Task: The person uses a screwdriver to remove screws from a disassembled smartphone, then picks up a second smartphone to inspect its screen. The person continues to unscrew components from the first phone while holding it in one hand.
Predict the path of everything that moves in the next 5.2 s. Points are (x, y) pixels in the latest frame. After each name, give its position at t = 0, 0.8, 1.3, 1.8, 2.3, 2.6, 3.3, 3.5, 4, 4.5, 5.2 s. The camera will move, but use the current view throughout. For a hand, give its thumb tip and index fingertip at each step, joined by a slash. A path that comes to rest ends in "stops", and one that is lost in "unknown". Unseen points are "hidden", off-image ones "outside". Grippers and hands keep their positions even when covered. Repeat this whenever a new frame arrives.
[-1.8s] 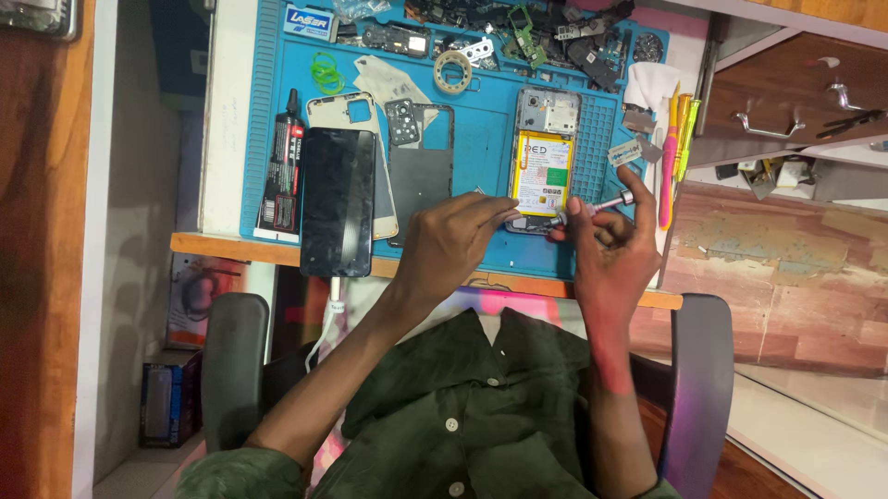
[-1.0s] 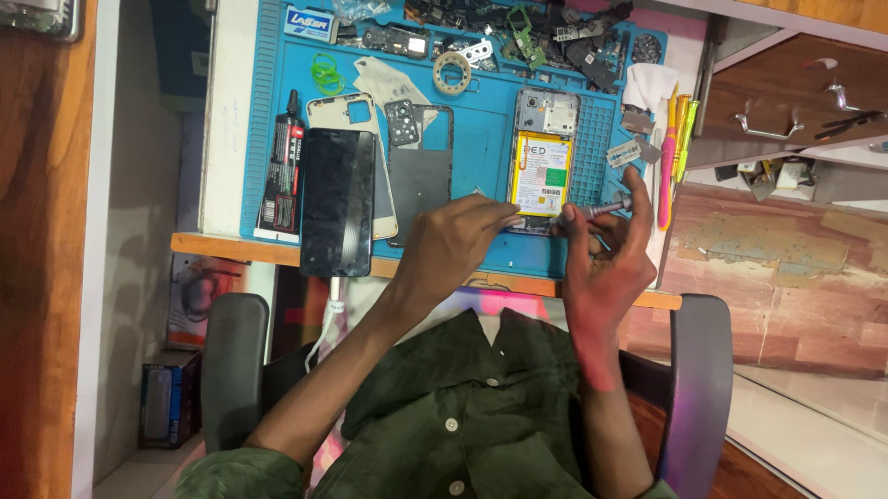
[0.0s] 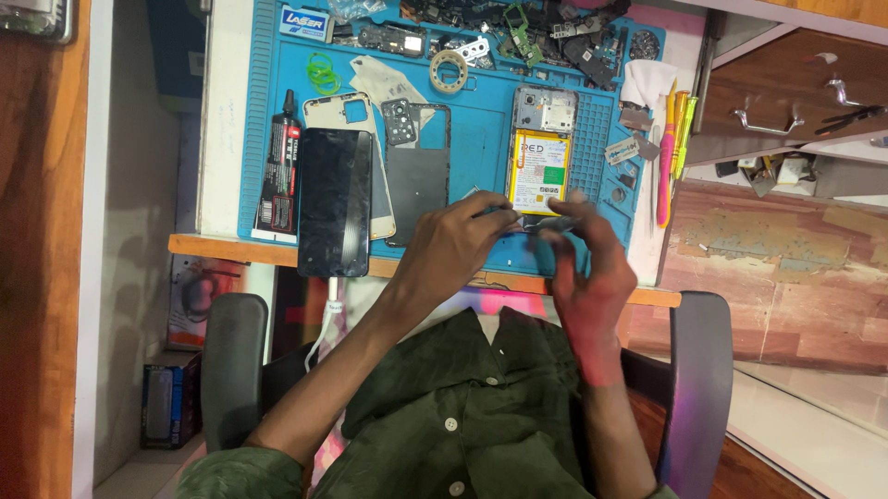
grey precision screwdriver: (558, 223) (556, 229) (562, 223) (554, 223) (567, 222) (577, 223) (553, 221) (553, 222) (553, 221) (548, 237) (534, 227)
left hand: (510, 231)/(513, 218) (506, 210)/(503, 202) (506, 218)/(507, 206) (502, 222)/(507, 208) (509, 225)/(509, 210) (501, 210)/(500, 202) (501, 210)/(502, 201) (500, 210)/(501, 202) (502, 210)/(501, 202) (501, 210)/(499, 202) (491, 199)/(493, 190)
right hand: (558, 231)/(569, 204) (566, 246)/(567, 212) (558, 235)/(601, 191) (540, 231)/(599, 193) (554, 229)/(618, 195) (563, 231)/(630, 190) (550, 231)/(593, 187) (549, 234)/(591, 187) (548, 232)/(592, 187) (538, 242)/(556, 199) (539, 241)/(543, 203)

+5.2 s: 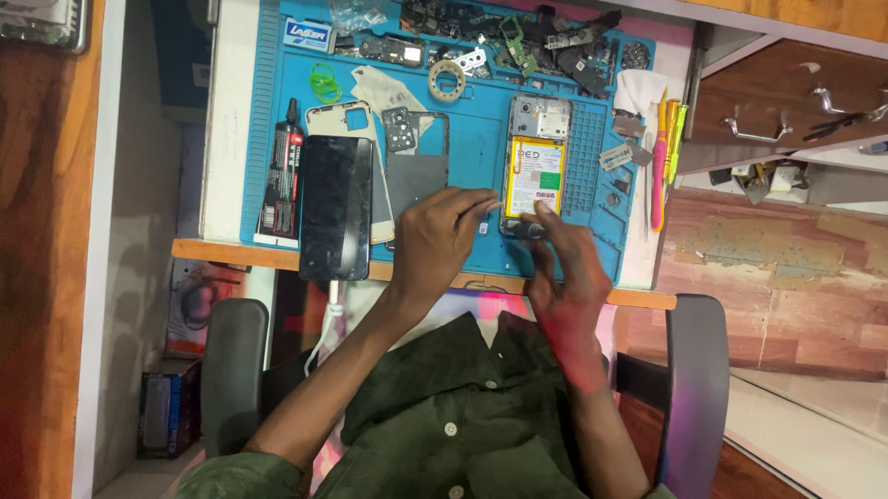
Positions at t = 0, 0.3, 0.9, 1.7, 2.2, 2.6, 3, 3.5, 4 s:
grey precision screwdriver: (531, 230) (521, 231) (524, 236) (554, 205) (554, 206) (556, 207) (556, 208) (554, 209) (552, 223)
left hand: (489, 203)/(492, 194) (489, 204)/(492, 193) (493, 208)/(496, 197) (490, 213)/(496, 199) (494, 215)/(500, 201) (496, 215)/(499, 202) (494, 215)/(498, 202) (493, 214)/(497, 201) (467, 205)/(487, 183)
right hand: (537, 244)/(540, 206) (541, 249)/(530, 213) (532, 250)/(527, 207) (537, 212)/(603, 170) (538, 214)/(606, 171) (542, 214)/(611, 174) (542, 215)/(610, 175) (541, 215)/(607, 175) (548, 228)/(595, 188)

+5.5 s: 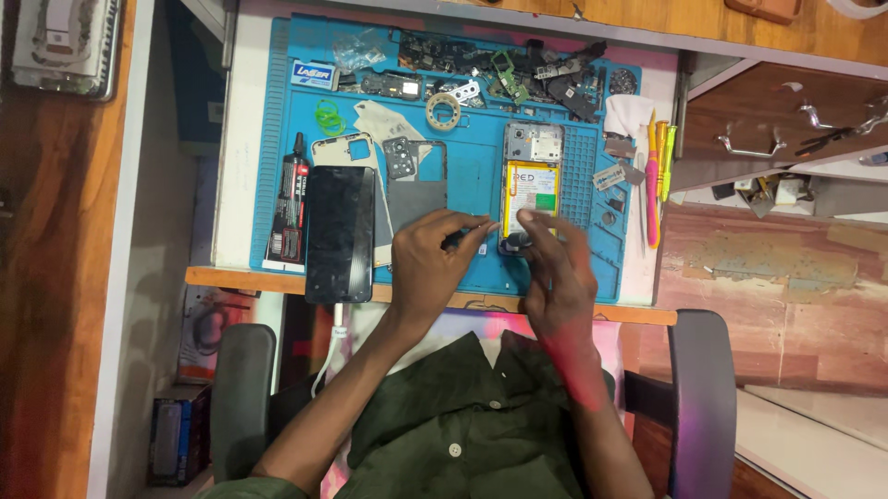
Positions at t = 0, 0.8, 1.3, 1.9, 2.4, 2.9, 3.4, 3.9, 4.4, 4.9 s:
grey precision screwdriver: (520, 241) (544, 226) (538, 228) (588, 181) (568, 106) (554, 102) (544, 103) (555, 115) (462, 185) (453, 183)
left hand: (489, 227)/(483, 218) (490, 234)/(488, 225) (486, 234)/(489, 224) (500, 244)/(491, 203) (503, 254)/(501, 231) (496, 252)/(497, 232) (485, 229)/(482, 217) (472, 211)/(463, 180) (460, 214)/(465, 197) (460, 210)/(463, 195)
right hand: (542, 265)/(526, 218) (529, 234)/(594, 191) (527, 237)/(584, 193) (581, 195)/(640, 151) (562, 108)/(619, 61) (533, 112)/(574, 51) (544, 115)/(548, 53) (530, 126)/(588, 63) (509, 188)/(560, 144) (535, 204)/(583, 151)

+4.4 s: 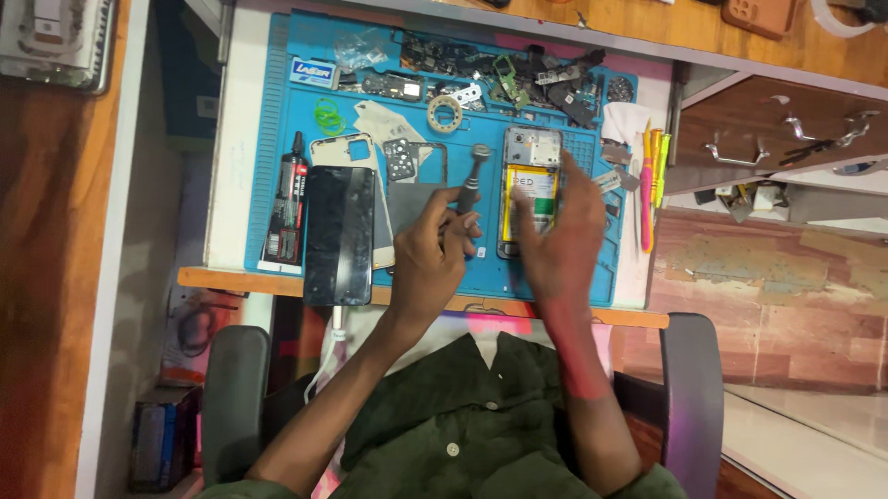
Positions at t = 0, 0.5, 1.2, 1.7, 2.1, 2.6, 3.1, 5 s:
opened smartphone with yellow battery: (530, 191) (545, 193) (571, 255) (579, 257) (576, 259) (591, 250) (636, 225) (468, 274)
grey precision screwdriver: (469, 187) (460, 184) (468, 185) (469, 185) (468, 184) (428, 188) (508, 201) (569, 237)
left hand: (467, 215)/(471, 199) (467, 212)/(470, 197) (473, 212)/(474, 196) (477, 212)/(472, 196) (476, 213)/(473, 197) (449, 204)/(446, 186) (505, 229)/(496, 207) (422, 232)/(470, 176)
right hand: (515, 191)/(567, 148) (540, 207)/(588, 156) (624, 237)/(559, 196) (630, 241)/(565, 200) (631, 246)/(562, 202) (648, 238)/(575, 193) (704, 215)/(632, 168) (458, 28)/(483, 17)

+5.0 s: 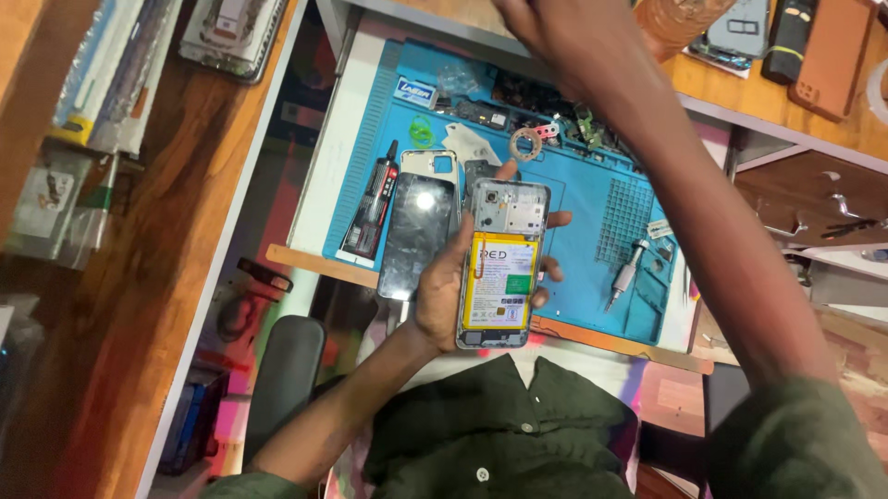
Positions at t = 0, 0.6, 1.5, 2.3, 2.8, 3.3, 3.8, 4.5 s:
opened smartphone with yellow battery: (502, 263) (457, 228) (458, 249) (454, 251) (448, 249) (448, 249) (462, 258) (461, 259)
blue electric rotary tool with metal shaft: hidden (551, 279) (533, 292) (522, 291) (523, 294) (524, 295) (531, 290) (533, 292)
left hand: (461, 216)/(512, 168) (478, 222)/(494, 157) (484, 244)/(486, 165) (483, 226)/(485, 192) (478, 223)/(479, 188) (480, 223)/(480, 188) (493, 230)/(493, 201) (491, 230)/(494, 201)
right hand: (524, 17)/(547, 11) (538, 292)/(529, 247) (521, 303)/(518, 256) (513, 304)/(507, 263) (512, 308)/(506, 272) (514, 309)/(508, 269) (518, 300)/(514, 263) (519, 304)/(517, 264)

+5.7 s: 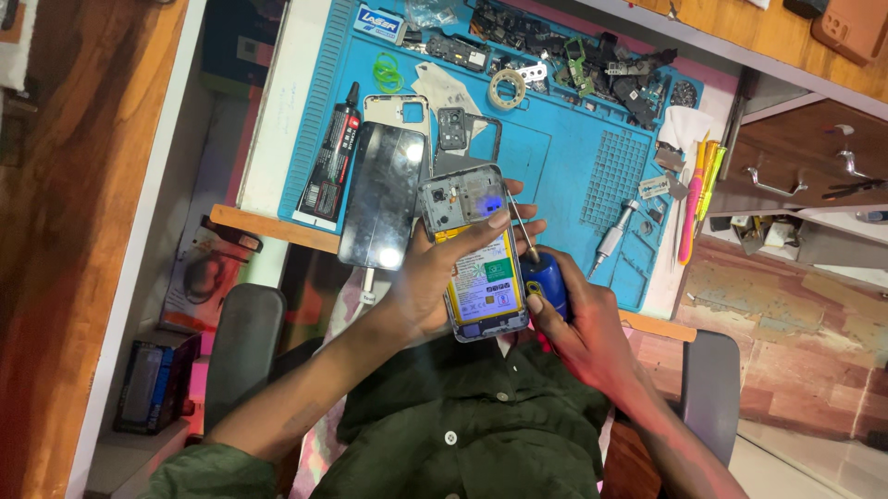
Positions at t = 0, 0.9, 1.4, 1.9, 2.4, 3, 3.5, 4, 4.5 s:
opened smartphone with yellow battery: (476, 254) (475, 253) (475, 254) (478, 269) (482, 266) (487, 283) (477, 269) stops
blue electric rotary tool with metal shaft: (544, 283) (564, 271) (583, 264) (569, 273) (579, 272) (682, 248) (587, 269) stops
left hand: (501, 219)/(514, 189) (508, 230)/(519, 200) (506, 237)/(521, 169) (503, 242)/(527, 172) (511, 254)/(533, 181) (520, 267)/(544, 202) (510, 253)/(529, 187) (502, 239)/(518, 180) (503, 239)/(524, 185)
right hand: (530, 296)/(528, 255) (547, 286)/(553, 240) (566, 283)/(576, 229) (548, 287)/(561, 239) (553, 281)/(574, 237) (656, 252)/(660, 209) (571, 288)/(580, 236) stops

